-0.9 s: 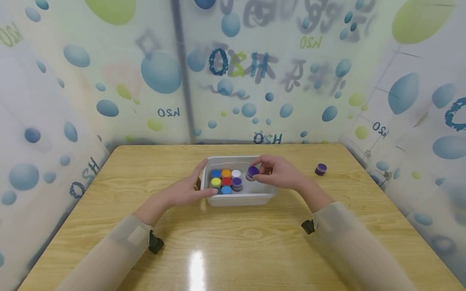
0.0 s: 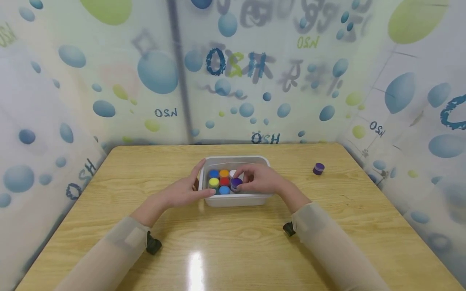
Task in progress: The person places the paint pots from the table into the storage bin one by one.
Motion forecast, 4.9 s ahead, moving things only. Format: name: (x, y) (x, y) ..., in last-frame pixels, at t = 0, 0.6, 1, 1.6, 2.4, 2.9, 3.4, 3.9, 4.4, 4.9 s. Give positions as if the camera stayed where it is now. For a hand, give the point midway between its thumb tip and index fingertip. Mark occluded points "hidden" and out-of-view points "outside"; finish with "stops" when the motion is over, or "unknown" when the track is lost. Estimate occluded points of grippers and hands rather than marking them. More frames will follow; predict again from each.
right hand: (232, 185) (232, 190) (232, 191) (232, 189) (236, 176) (264, 171) (294, 176) (314, 173) (318, 167) (315, 170)

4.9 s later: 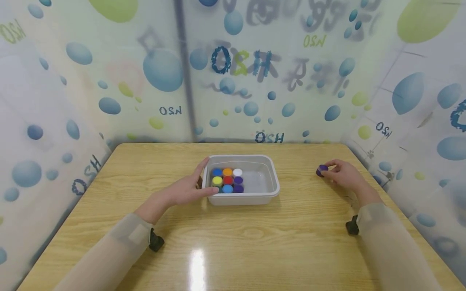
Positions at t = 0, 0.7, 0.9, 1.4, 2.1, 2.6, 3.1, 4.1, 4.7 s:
purple paint pot: (322, 171) (305, 166) (298, 164) (284, 161) (262, 163) (251, 165) (250, 168) (248, 173) (248, 173)
right hand: (320, 170) (302, 166) (295, 164) (281, 161) (259, 163) (248, 165) (246, 167) (245, 173) (244, 173)

